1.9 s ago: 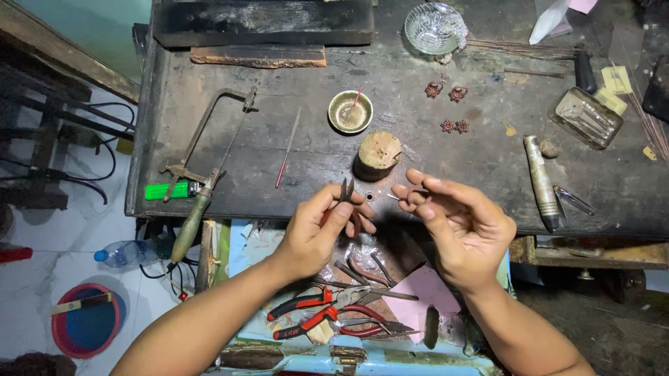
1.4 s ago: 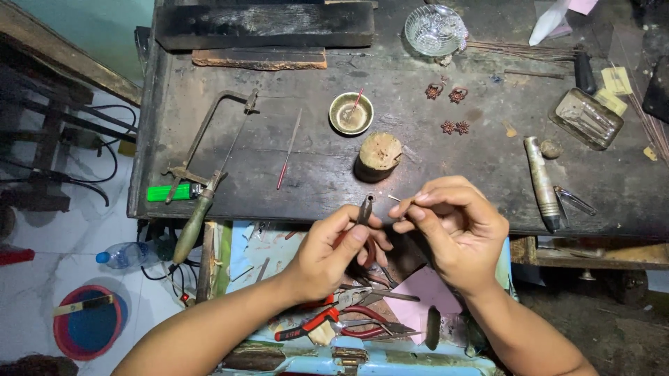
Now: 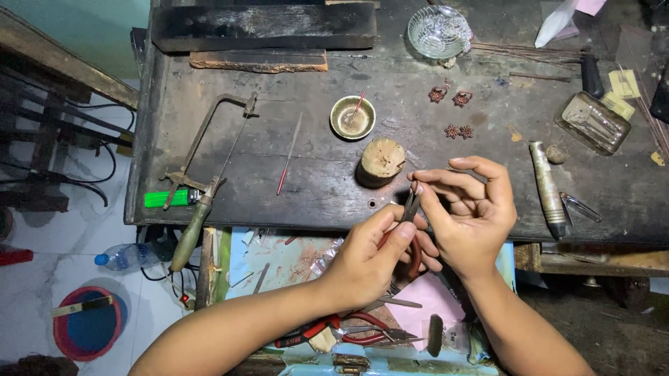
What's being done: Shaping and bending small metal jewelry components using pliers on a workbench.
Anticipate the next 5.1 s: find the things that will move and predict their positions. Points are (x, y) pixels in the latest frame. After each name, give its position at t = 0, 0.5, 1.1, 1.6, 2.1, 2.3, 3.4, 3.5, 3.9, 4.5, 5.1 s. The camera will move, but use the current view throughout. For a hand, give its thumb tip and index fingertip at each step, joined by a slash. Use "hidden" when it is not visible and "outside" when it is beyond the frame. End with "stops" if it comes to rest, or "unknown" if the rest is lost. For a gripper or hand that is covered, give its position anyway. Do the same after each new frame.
red-handled needle-nose pliers: (408, 218) (402, 208) (402, 195) (400, 193) (399, 193) (395, 201) (402, 217) stops
small plain copper ring: (415, 186) (408, 182) (404, 173) (403, 173) (401, 174) (399, 179) (409, 179) (409, 180) (413, 181) (412, 172) (420, 184)
left hand: (411, 227)/(424, 228) (403, 214)/(420, 220) (407, 202)/(421, 217) (402, 198)/(416, 220) (402, 200)/(417, 221) (401, 205)/(417, 219) (407, 224)/(424, 233) (405, 226)/(423, 232) (409, 229)/(421, 239) stops
right hand: (422, 185)/(455, 169) (410, 183)/(444, 164) (412, 178)/(415, 170) (410, 177)/(408, 173) (410, 175)/(407, 174) (408, 176)/(408, 173) (414, 175)/(419, 163) (413, 176)/(416, 168) (417, 180)/(421, 173) (417, 175)/(416, 163) (432, 178)/(417, 174)

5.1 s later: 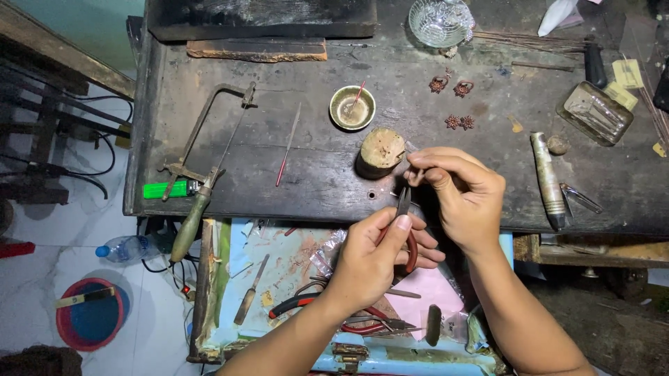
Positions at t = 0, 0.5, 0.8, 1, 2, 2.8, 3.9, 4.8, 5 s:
red-handled needle-nose pliers: (402, 211) (405, 212) (403, 209) (403, 210) (405, 210) (399, 204) (407, 202) (420, 227) (416, 224)
small plain copper ring: (420, 173) (411, 173) (409, 173) (408, 171) (409, 172) (403, 178) (414, 180) (425, 177) (422, 178)
left hand: (407, 220)/(420, 231) (410, 221)/(428, 228) (406, 218)/(425, 225) (406, 217)/(425, 224) (408, 218)/(425, 225) (406, 213)/(423, 218) (410, 211)/(419, 234) (424, 237)/(440, 248) (421, 233)/(437, 244)
right hand: (432, 168)/(417, 164) (416, 170)/(426, 157) (412, 171)/(417, 163) (412, 169)/(415, 161) (414, 170)/(433, 154) (407, 176)/(421, 161) (410, 173)/(406, 175) (429, 166)/(423, 169) (426, 168)/(421, 170)

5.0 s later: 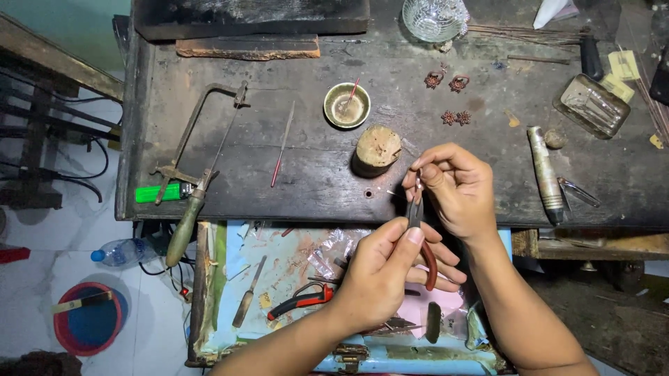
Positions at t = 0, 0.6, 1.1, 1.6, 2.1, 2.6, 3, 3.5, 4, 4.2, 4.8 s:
red-handled needle-nose pliers: (414, 222) (406, 219) (404, 213) (392, 211) (348, 190) (335, 191) (329, 184) (332, 182) (367, 221) (375, 228) (368, 242)
small plain copper ring: (419, 175) (408, 176) (407, 175) (413, 166) (400, 184) (403, 186) (409, 191) (415, 202) (411, 217) (406, 226) (392, 244)
left hand: (419, 232)/(435, 243) (410, 229)/(426, 238) (409, 222)/(426, 232) (397, 222)/(411, 228) (377, 193)/(375, 174) (350, 188)/(358, 180) (340, 179)/(354, 179) (339, 180)/(357, 184) (373, 226)/(388, 219) (378, 233)/(391, 223) (373, 246)/(380, 243)
right hand: (423, 165)/(418, 167) (412, 174)/(409, 168) (410, 171)/(427, 147) (417, 168)/(413, 157) (409, 190)/(409, 172) (412, 203)/(412, 170) (423, 196)/(417, 179) (412, 217)/(428, 187) (401, 227)/(440, 201) (396, 234)/(437, 203) (382, 261)/(416, 212)

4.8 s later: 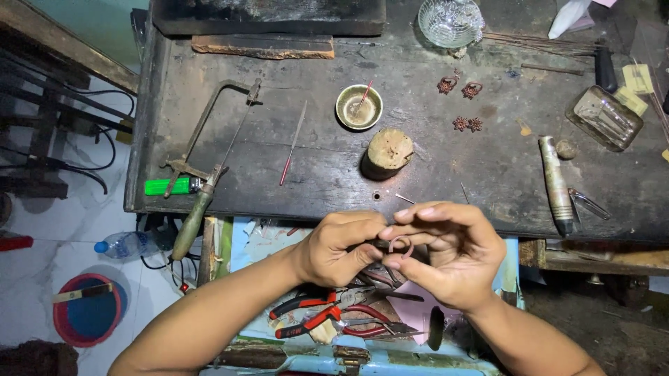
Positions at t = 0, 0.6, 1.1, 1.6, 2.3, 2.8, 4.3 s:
red-handled needle-nose pliers: (377, 243) (369, 256) (361, 228) (353, 201) (350, 195) (345, 198) (345, 204)
small plain copper ring: (400, 247) (389, 257) (387, 258) (401, 214) (386, 223) (384, 222) (387, 211)
left hand: (383, 247)/(389, 245) (380, 257)/(385, 256) (380, 257)/(377, 257) (353, 206)/(370, 216) (344, 191)/(372, 199) (342, 193)/(371, 204) (341, 216)/(369, 222)
right hand: (390, 263)/(426, 215) (376, 275)/(397, 232) (382, 272)/(393, 246) (381, 225)/(419, 216) (376, 234)/(394, 210) (380, 235)/(405, 205) (384, 218)/(400, 204)

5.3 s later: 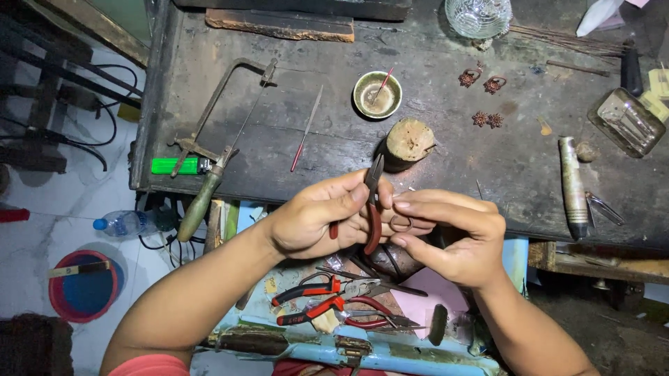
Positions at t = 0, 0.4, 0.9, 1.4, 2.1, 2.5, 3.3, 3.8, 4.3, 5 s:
red-handled needle-nose pliers: (371, 192) (371, 192) (373, 192) (375, 192) (402, 220) (403, 221) (391, 212) (390, 206) (390, 171) (386, 172)
small plain copper ring: (399, 222) (397, 222) (397, 222) (410, 220) (428, 216) (427, 219) (410, 212) (411, 206) (404, 170) (404, 168)
left hand: (364, 184)/(392, 198) (366, 188)/(390, 201) (366, 190)/(390, 199) (366, 191)/(388, 202) (403, 222)/(415, 223) (401, 219)/(421, 221) (395, 221)/(410, 211) (394, 215)/(406, 210) (392, 175)/(384, 201) (386, 176)/(378, 196)
right hand: (394, 235)/(402, 213) (391, 233)/(403, 215) (395, 234)/(414, 196) (402, 231)/(415, 210) (415, 225)/(439, 202) (409, 225)/(440, 209) (395, 222)/(422, 205) (398, 214)/(421, 198) (398, 179)/(416, 165) (398, 176)/(417, 163)

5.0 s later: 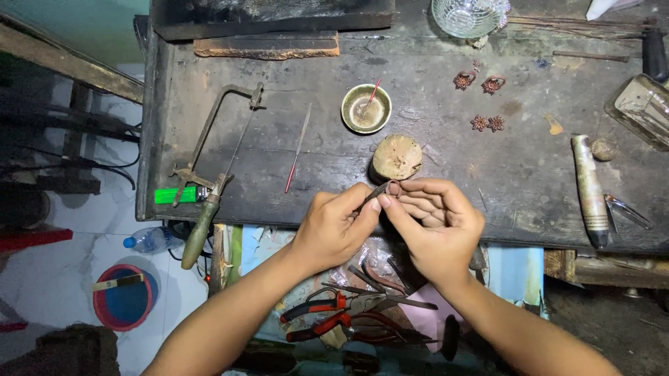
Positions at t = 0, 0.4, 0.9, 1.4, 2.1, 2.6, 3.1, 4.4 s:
red-handled needle-nose pliers: (373, 194) (373, 195) (375, 193) (374, 194) (375, 198) (369, 203) (358, 191) (359, 191)
small plain copper ring: (393, 189) (392, 189) (393, 188) (393, 189) (393, 192) (422, 199) (422, 208) (423, 206)
left hand: (373, 200)/(368, 219) (373, 201)/(368, 219) (376, 200)/(369, 219) (375, 200)/(368, 218) (375, 204)/(372, 219) (373, 204)/(386, 219) (358, 192)/(373, 204) (362, 195)/(375, 209)
right hand: (387, 197)/(407, 183) (386, 197)/(407, 183) (386, 195)/(407, 181) (388, 195)/(406, 181) (379, 213)/(405, 182) (407, 214)/(433, 178) (432, 227)/(437, 185) (416, 217)/(435, 185)

